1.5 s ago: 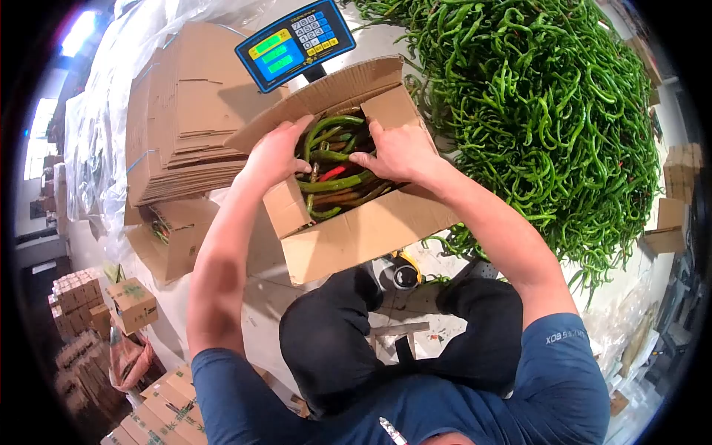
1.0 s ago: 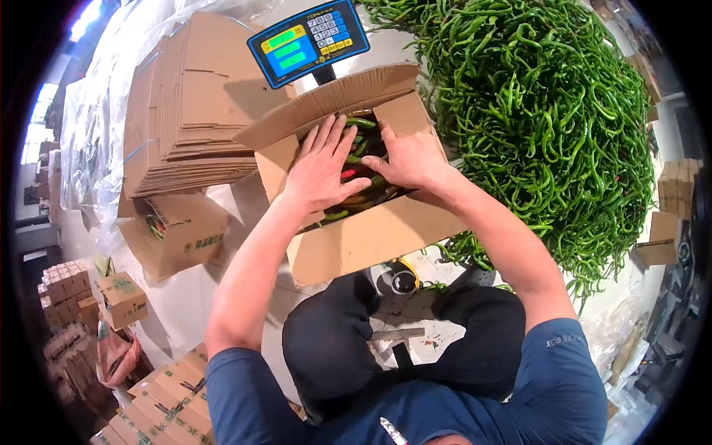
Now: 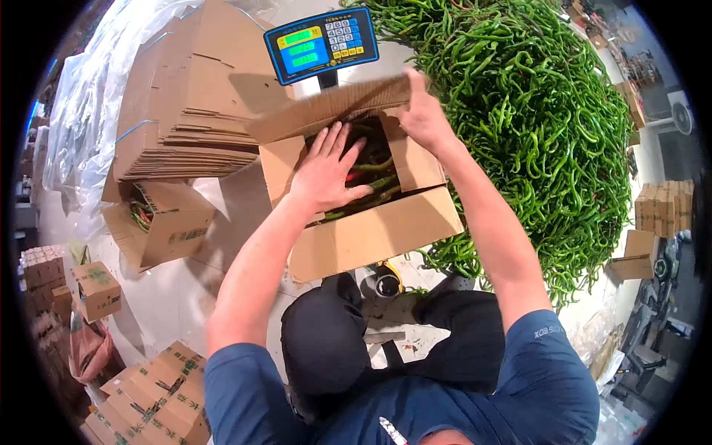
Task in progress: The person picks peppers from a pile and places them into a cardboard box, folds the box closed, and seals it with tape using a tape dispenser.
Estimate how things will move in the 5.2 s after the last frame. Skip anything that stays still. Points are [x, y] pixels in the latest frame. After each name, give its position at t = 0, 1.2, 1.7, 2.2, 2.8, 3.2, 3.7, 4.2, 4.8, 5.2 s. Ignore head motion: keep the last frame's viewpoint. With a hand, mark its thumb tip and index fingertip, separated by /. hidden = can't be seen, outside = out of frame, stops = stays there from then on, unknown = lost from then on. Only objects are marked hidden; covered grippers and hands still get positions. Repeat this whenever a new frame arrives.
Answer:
brown cardboard box with green print: [356, 178] [348, 166] [351, 170] [354, 164] [353, 172] [353, 171] [356, 172] [358, 168] stops
yellow tape dispenser: [386, 281] [386, 281] [386, 281] [387, 270] [460, 214] [385, 138] [367, 142] [352, 144] [342, 149] [338, 146]
left hand: [367, 186]/[360, 138] [359, 165]/[356, 134] [382, 157]/[376, 120] [384, 148]/[372, 114] [382, 148]/[365, 111] [366, 163]/[363, 117] [359, 159]/[358, 118] [327, 169]/[308, 124] [285, 154]/[299, 157] [295, 151]/[303, 156]
right hand: [405, 107]/[408, 69] [384, 145]/[403, 111] [411, 122]/[423, 109] [392, 291]/[393, 280] [481, 219]/[476, 207] [409, 152]/[406, 124] [394, 156]/[390, 125] [389, 151]/[382, 127] [380, 154]/[373, 132] [376, 151]/[363, 123]

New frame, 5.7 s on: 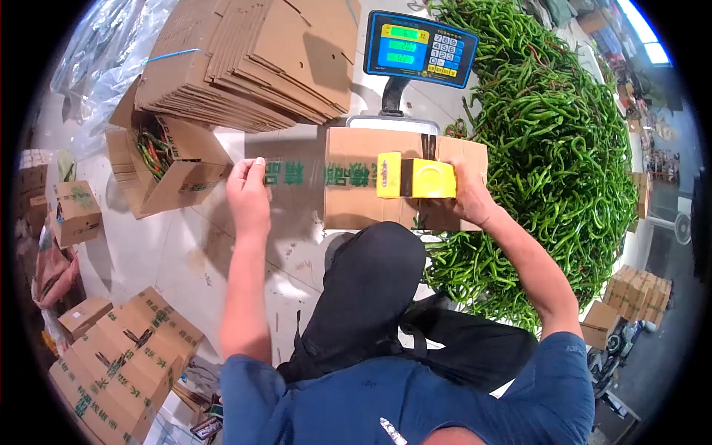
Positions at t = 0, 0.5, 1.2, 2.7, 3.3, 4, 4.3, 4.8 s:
brown cardboard box with green print: [405, 180] [405, 180] [393, 177] [418, 177] [426, 181] [492, 202] [500, 211] [482, 213]
yellow tape dispenser: [415, 177] [339, 174] [338, 177] [546, 193] [515, 191] [503, 195] [485, 195] [484, 199]
left hand: [258, 159]/[265, 168] [268, 169]/[269, 171] [332, 158]/[323, 130] [444, 208]/[451, 156] [490, 206]/[497, 164] [488, 206]/[503, 172] [488, 206]/[503, 174] [490, 196]/[502, 175]
right hand: [441, 191]/[443, 162] [434, 190]/[423, 160] [437, 195]/[425, 159] [533, 203]/[532, 184] [472, 194]/[485, 176] [480, 194]/[485, 180] [462, 198]/[467, 182] [463, 188]/[463, 182]

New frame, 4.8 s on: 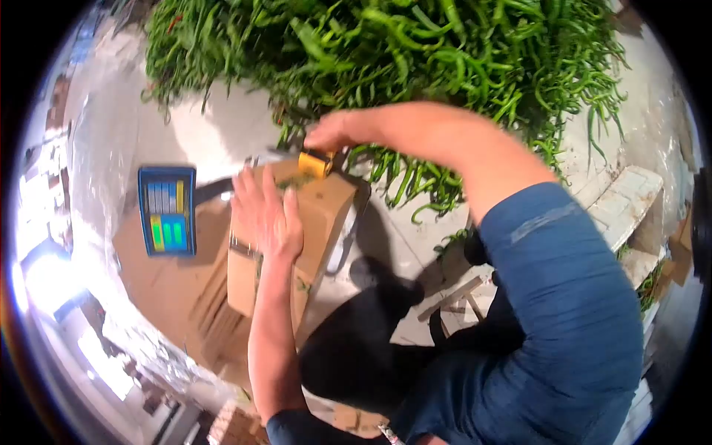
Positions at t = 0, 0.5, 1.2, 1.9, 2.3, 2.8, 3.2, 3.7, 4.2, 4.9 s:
brown cardboard box with green print: [287, 245] [279, 263] [277, 256] [269, 276] [262, 289] [259, 259] [274, 244] [287, 228] [289, 236] [264, 245]
yellow tape dispenser: [316, 164] [321, 164] [298, 139] [335, 198] [213, 202] [325, 175] [360, 165] [331, 170] [368, 193] [321, 187]
left hand: [289, 191]/[266, 163] [279, 199]/[250, 174] [247, 315]/[243, 295] [236, 305]/[234, 296] [282, 333]/[286, 317] [321, 248]/[332, 219] [228, 292]/[204, 288] [314, 250]/[276, 221] [314, 249]/[276, 220] [230, 292]/[240, 297]
right hand: [324, 151]/[319, 145] [304, 162]/[298, 159] [297, 155]/[290, 167] [335, 219]/[332, 205] [221, 216]/[222, 214] [346, 195]/[331, 169] [376, 173]/[362, 153] [349, 163]/[320, 152] [383, 187]/[365, 184] [335, 198]/[327, 167]

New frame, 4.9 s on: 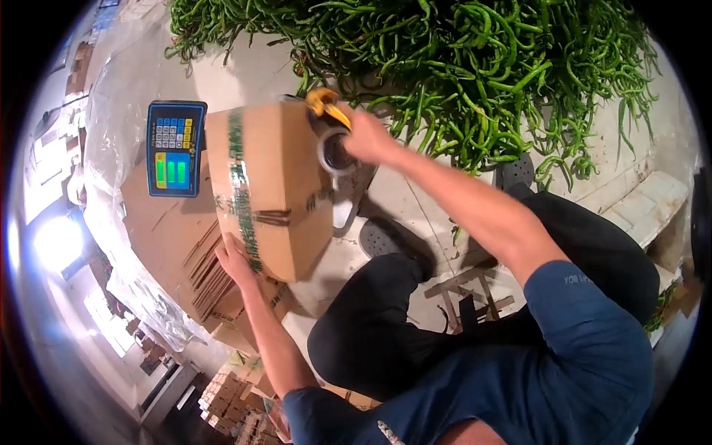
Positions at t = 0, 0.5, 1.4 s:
yellow tape dispenser: [333, 128] [336, 166] [386, 214]
left hand: [224, 235]/[235, 243] [241, 245]/[244, 245] [240, 249]/[243, 246]
right hand: [346, 139]/[341, 109] [356, 164]/[331, 156] [396, 209]/[390, 204]

